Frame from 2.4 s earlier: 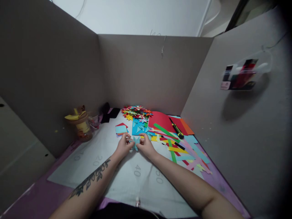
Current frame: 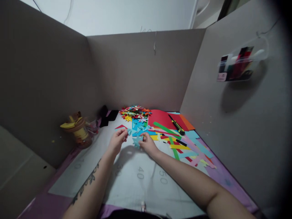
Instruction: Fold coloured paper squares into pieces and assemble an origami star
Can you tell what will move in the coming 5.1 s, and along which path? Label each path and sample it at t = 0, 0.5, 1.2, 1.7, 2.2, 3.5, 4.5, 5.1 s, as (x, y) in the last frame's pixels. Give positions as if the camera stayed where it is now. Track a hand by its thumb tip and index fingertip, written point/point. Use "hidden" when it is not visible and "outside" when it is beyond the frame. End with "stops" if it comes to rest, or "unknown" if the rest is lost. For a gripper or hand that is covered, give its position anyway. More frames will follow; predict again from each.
folded light blue paper piece: (129, 131) (135, 143) (136, 144) (136, 144) (136, 144) hidden hidden hidden
left hand: (128, 132)/(128, 133) (133, 142)/(133, 143) (134, 143)/(134, 144) (134, 143)/(134, 145) (134, 143)/(134, 145) (134, 142)/(134, 141) (135, 142)/(134, 139) (135, 144)/(132, 139)

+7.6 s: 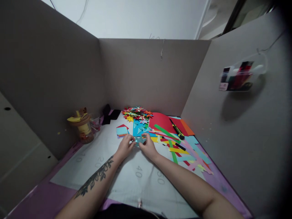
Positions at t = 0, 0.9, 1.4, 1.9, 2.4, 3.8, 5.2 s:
light blue origami star: (140, 141) (139, 142) (139, 142) (138, 142) (138, 143) (137, 143) (138, 128)
left hand: (135, 142)/(135, 142) (135, 141)/(136, 142) (134, 140)/(135, 142) (134, 139)/(131, 144) (136, 140)/(132, 138) (135, 124)/(134, 125) (134, 126)/(133, 127)
right hand: (140, 143)/(142, 136) (140, 144)/(141, 136) (140, 144)/(141, 136) (139, 144)/(141, 137) (138, 145)/(139, 137) (138, 146)/(139, 137) (139, 129)/(142, 124)

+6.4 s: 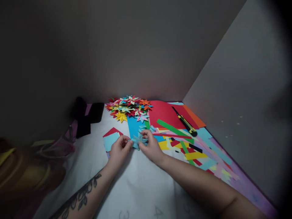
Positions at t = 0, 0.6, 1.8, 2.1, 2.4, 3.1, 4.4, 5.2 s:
light blue origami star: (139, 141) (137, 145) stops
left hand: (133, 141)/(130, 141) (133, 144)/(130, 141) (134, 145)/(133, 147) (132, 142)/(132, 144) (135, 145)/(133, 142) (133, 146)/(133, 147) stops
right hand: (140, 142)/(141, 134) (138, 145)/(140, 137) (138, 148)/(138, 138) (138, 147)/(138, 138) (138, 147)/(140, 138) (139, 148)/(139, 137) stops

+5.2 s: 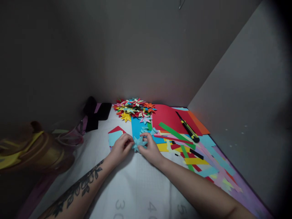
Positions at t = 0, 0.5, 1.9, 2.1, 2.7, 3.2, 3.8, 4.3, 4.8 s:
light blue origami star: (139, 144) (139, 143) (139, 144) (139, 144) (138, 143) (138, 144) (137, 145) (136, 146) (130, 175)
left hand: (132, 142)/(133, 143) (134, 143)/(135, 144) (134, 141)/(134, 145) (134, 142)/(134, 146) (133, 141)/(133, 143) (134, 142)/(133, 140) (137, 145)/(133, 140) (133, 140)/(132, 139) (144, 127)/(140, 128)
right hand: (139, 147)/(140, 137) (139, 146)/(141, 137) (138, 146)/(140, 137) (138, 145)/(140, 137) (139, 144)/(141, 137) (139, 144)/(141, 137) (138, 147)/(139, 139) (137, 148)/(139, 139) (134, 179)/(127, 167)

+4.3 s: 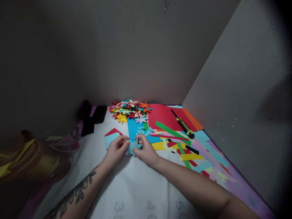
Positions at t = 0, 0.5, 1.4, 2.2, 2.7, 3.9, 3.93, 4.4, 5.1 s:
light blue origami star: (133, 147) (128, 177) (139, 141) (140, 139) (138, 140) (136, 142) (136, 142) stops
folded light blue paper piece: (141, 128) (143, 130) (120, 134) (133, 143) (133, 144) (132, 145) (131, 145) hidden hidden
left hand: (129, 142)/(129, 140) (140, 128)/(136, 129) (125, 134)/(122, 136) (131, 143)/(129, 142) stops
right hand: (134, 149)/(135, 140) (132, 180)/(124, 168) (138, 142)/(141, 135) (140, 139)/(144, 132) (139, 140)/(142, 134) (137, 142)/(140, 136) (137, 142)/(140, 136) stops

